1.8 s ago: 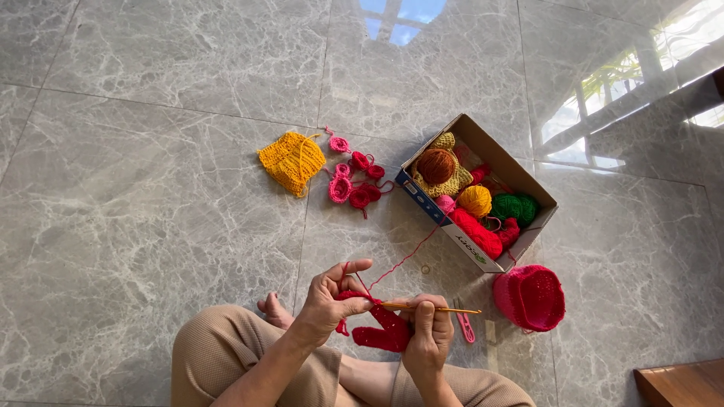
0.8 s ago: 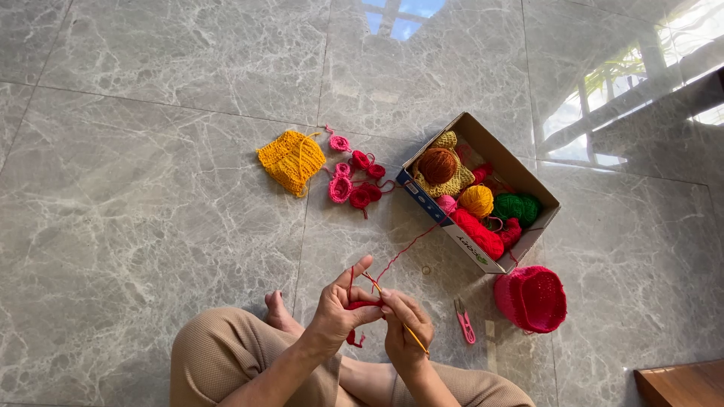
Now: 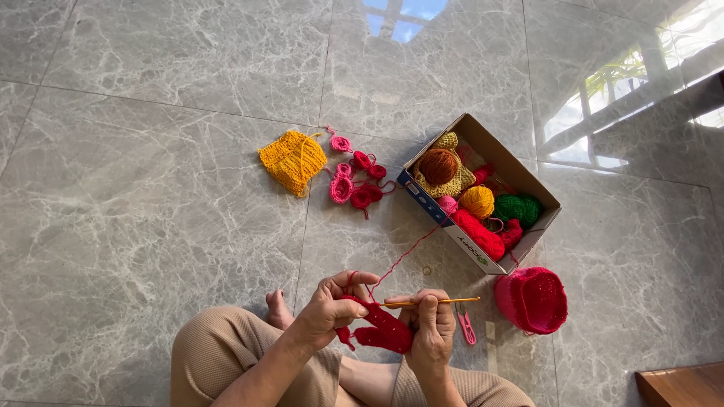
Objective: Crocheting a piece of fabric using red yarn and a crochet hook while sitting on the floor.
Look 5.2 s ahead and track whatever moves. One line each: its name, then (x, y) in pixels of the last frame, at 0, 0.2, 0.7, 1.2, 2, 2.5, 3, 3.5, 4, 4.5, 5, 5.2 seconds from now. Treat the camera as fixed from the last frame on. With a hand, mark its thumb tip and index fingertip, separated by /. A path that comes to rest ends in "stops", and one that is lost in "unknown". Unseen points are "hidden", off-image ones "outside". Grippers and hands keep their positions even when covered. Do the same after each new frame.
red crocheted strip with working yarn: (382, 322) (385, 326) (380, 318) (386, 296) (376, 282) (379, 281) (378, 288) (376, 281) stops
orange-gold crochet hook: (428, 302) (429, 303) (406, 309) (381, 267) (369, 264) (366, 269) (376, 268) stops
left hand: (361, 312)/(373, 279) (376, 318)/(382, 273) (379, 313)/(382, 276) (358, 281)/(365, 280) (354, 268)/(348, 274) (352, 277)/(343, 268) (350, 275)/(346, 261) unknown
right hand: (434, 302)/(417, 304) (433, 303)/(417, 304) (394, 305)/(385, 296) (403, 310)/(397, 307) (404, 287)/(407, 286) (412, 284)/(414, 284) (411, 296)/(417, 295) (336, 323)/(344, 326) (324, 349)/(332, 348) (346, 357)/(351, 360) (332, 368)/(340, 371) outside

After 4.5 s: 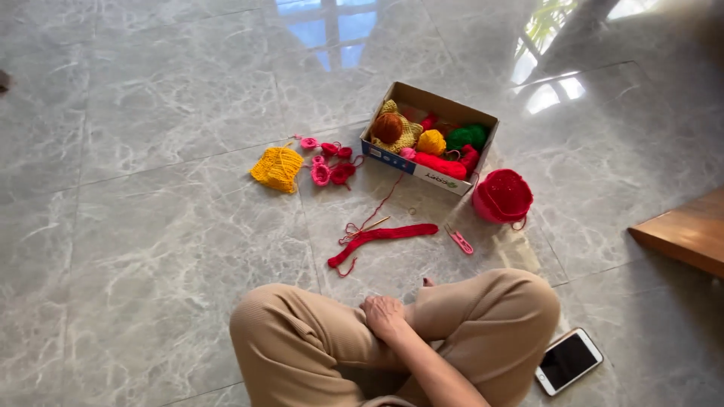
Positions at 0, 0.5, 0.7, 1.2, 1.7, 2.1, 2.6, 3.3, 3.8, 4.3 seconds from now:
red crocheted strip with working yarn: (377, 234) (377, 234) (377, 234) (377, 234) (377, 234) (377, 234) (377, 234) (366, 264) (368, 264) (387, 303)
orange-gold crochet hook: (372, 225) (372, 225) (372, 225) (372, 225) (372, 225) (372, 225) (372, 225) (366, 242) (361, 255) (403, 290)
right hand: (364, 307)/(369, 310) (355, 320)/(363, 321) (381, 335)/(381, 324) (525, 397)/(556, 388) (521, 396)/(542, 383) (561, 367)/(567, 363) (393, 226)/(393, 208) (381, 253)/(379, 249) (386, 260)/(382, 252) (433, 297)/(425, 276)

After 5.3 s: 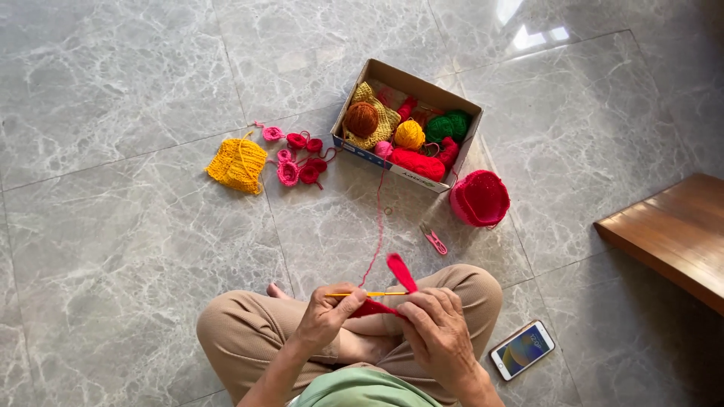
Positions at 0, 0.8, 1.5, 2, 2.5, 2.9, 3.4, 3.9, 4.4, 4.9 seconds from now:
red crocheted strip with working yarn: (376, 308) (374, 330) (395, 367) (394, 379) (404, 333) (402, 344) (409, 317) (400, 318) (399, 331) (397, 333)
orange-gold crochet hook: (365, 294) (380, 305) (434, 334) (450, 343) (422, 310) (418, 318) (449, 303) (429, 300) (424, 313) (432, 312)
left hand: (361, 297)/(365, 308) (366, 309)/(372, 318) (350, 285)/(340, 255) (349, 336)/(342, 285) (358, 326)/(337, 231) (329, 312)/(333, 300) (388, 323)/(372, 255) (380, 319)/(373, 267) (368, 324)/(365, 275) (366, 327)/(362, 275)
right hand: (397, 321)/(398, 306) (384, 309)/(379, 303) (441, 321)/(434, 328) (459, 342)/(446, 348) (439, 297)/(421, 301) (422, 313)/(414, 314) (446, 307)/(435, 301) (435, 304)/(423, 296) (425, 317)/(415, 315) (430, 315)/(421, 313)

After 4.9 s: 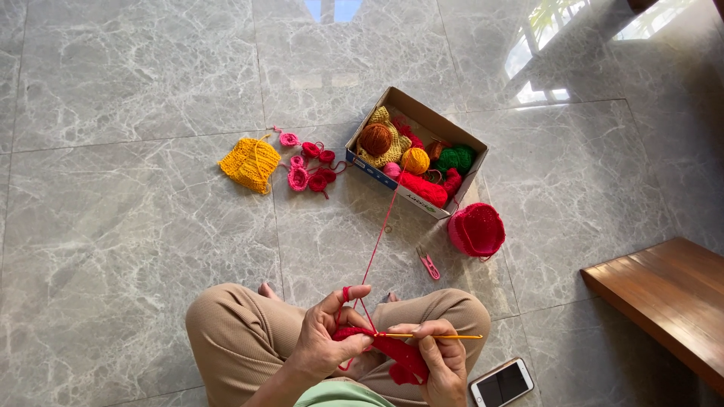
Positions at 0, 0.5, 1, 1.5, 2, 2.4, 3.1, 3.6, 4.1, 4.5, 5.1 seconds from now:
red crocheted strip with working yarn: (396, 350) (358, 325) (393, 344) (387, 339) (375, 337) (385, 344) (362, 340) (378, 337) (377, 354) (384, 335) (376, 341)
orange-gold crochet hook: (428, 336) (406, 369) (435, 351) (417, 341) (402, 343) (428, 346) (407, 334) (418, 345) (426, 345) (415, 324) (404, 342)
left hand: (365, 342)/(366, 289) (365, 330)/(361, 290) (363, 328)/(357, 317) (374, 340)/(354, 269) (371, 339)/(350, 265) (356, 328)/(352, 267) (382, 339)/(354, 275) (358, 333)/(346, 262) (349, 335)/(364, 283) (375, 335)/(370, 280) (371, 338)/(372, 279)
right hand: (428, 338)/(420, 335) (388, 347)/(387, 342) (423, 347)/(419, 343) (406, 338)/(404, 335) (396, 341)/(394, 337) (420, 345)/(414, 339) (390, 334)/(388, 328) (406, 341)/(405, 336) (419, 343)/(413, 341) (410, 329)/(404, 320) (394, 340)/(395, 335)

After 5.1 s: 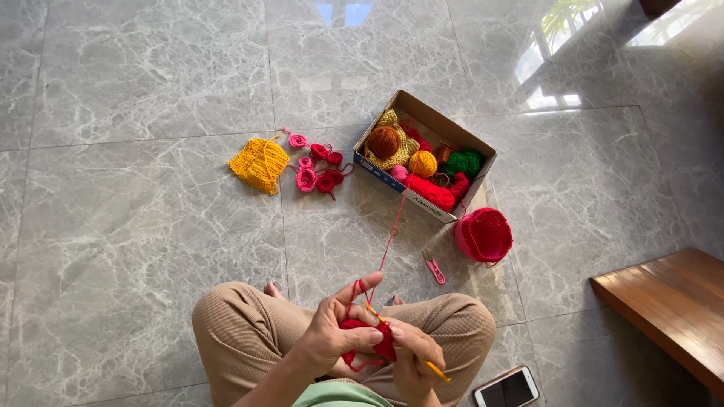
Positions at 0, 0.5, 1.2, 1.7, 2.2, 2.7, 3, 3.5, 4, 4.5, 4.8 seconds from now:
red crocheted strip with working yarn: (379, 340) (383, 351) (388, 336) (391, 336) (394, 352) (404, 341) (402, 344) (368, 328) (388, 333) (369, 312) (374, 310)
orange-gold crochet hook: (407, 343) (430, 338) (425, 339) (422, 328) (420, 343) (437, 324) (441, 327) (395, 343) (438, 343) (399, 311) (386, 308)
left hand: (374, 337)/(377, 278) (362, 331)/(372, 300) (378, 339)/(387, 306) (367, 339)/(350, 327) (361, 363)/(381, 273) (385, 347)/(377, 266) (378, 339)/(376, 272) (376, 335)/(367, 274) (363, 319)/(367, 292) (376, 318)/(375, 274) (373, 315)/(371, 265)
right hand: (397, 340)/(398, 335) (430, 341)/(422, 336) (406, 330)/(405, 320) (426, 332)/(420, 324) (427, 349)/(419, 342) (449, 326)/(438, 323) (453, 328)/(440, 326) (384, 346)/(387, 338) (436, 344)/(427, 332) (394, 310)/(385, 298) (392, 316)/(384, 302)

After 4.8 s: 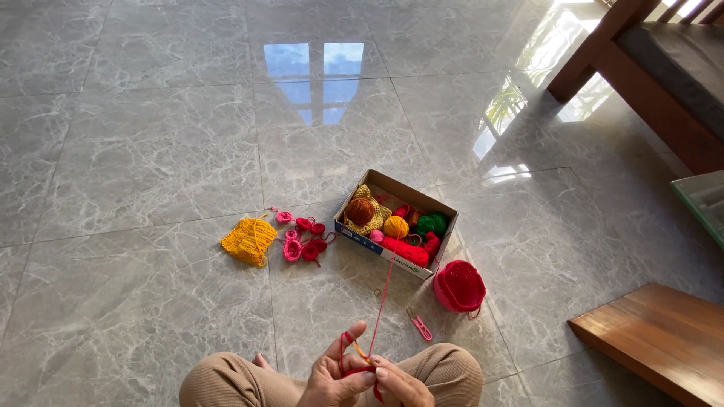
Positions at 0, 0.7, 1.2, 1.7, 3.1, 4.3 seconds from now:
red crocheted strip with working yarn: (369, 376) (374, 404) outside (377, 393) outside (385, 406)
orange-gold crochet hook: (381, 375) (406, 394) (417, 385) outside (431, 405) (414, 379)
left hand: (367, 379)/(361, 329) (365, 402)/(370, 359) (332, 385)/(314, 391) (385, 393)/(348, 317) (365, 399)/(350, 323) outside/(362, 338)
right hand: (388, 383)/(379, 369) (405, 392)/(397, 386) (429, 383)/(415, 380) (399, 402)/(396, 395) (427, 404)/(418, 396) (416, 378)/(402, 375)

